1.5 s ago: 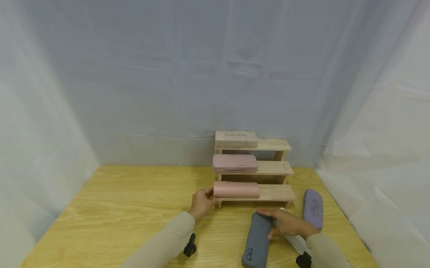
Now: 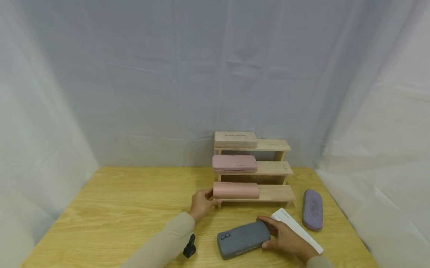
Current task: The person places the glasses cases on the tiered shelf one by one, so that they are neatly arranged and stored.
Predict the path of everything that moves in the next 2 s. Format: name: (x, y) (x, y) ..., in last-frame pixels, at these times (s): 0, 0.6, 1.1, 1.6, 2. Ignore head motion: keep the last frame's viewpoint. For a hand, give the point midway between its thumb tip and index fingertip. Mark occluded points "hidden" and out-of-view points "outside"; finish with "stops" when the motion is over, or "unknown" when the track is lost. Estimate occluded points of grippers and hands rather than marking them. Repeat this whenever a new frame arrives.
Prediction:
dark gray glasses case: (243, 239) (244, 239) (243, 237) (252, 213) (272, 187)
right hand: (253, 226) (253, 226) (253, 223) (263, 203) (282, 183)

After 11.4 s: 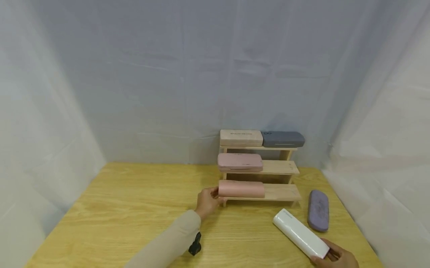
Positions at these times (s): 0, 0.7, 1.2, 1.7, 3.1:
white glasses case: (301, 234) (307, 208) (302, 195) (294, 182) (288, 167)
right hand: (307, 243) (314, 216) (309, 203) (301, 187) (297, 166)

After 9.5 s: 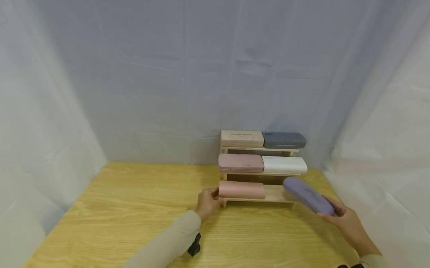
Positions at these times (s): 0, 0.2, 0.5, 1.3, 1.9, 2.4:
purple glasses case: (308, 197) (302, 197) (294, 197) (288, 193) stops
right hand: (311, 200) (306, 198) (298, 198) (294, 190) (292, 187) (292, 187)

